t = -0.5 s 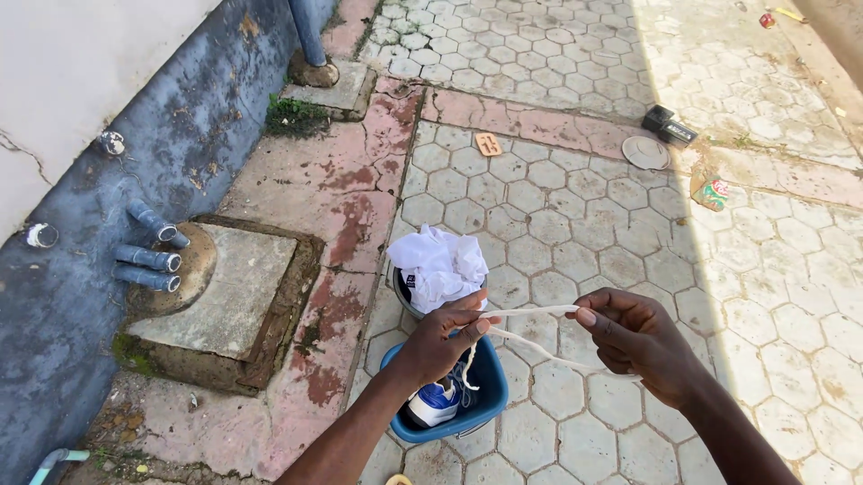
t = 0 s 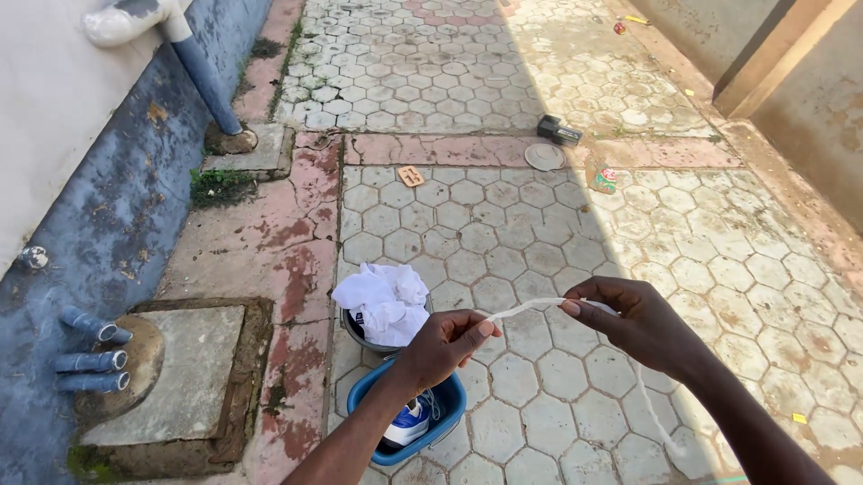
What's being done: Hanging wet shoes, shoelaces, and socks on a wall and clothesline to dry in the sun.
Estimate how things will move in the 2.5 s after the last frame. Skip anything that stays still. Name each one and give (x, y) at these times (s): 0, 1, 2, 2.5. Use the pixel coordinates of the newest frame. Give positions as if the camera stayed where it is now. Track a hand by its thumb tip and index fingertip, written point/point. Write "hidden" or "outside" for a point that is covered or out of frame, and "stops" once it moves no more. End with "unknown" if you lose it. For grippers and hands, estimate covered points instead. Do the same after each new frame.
white shoelace: (539, 302) (678, 476) outside outside
left hand: (486, 322)/(495, 339) (726, 451)/(717, 452) outside outside
right hand: (566, 303)/(564, 309) (704, 476)/(718, 446) outside outside

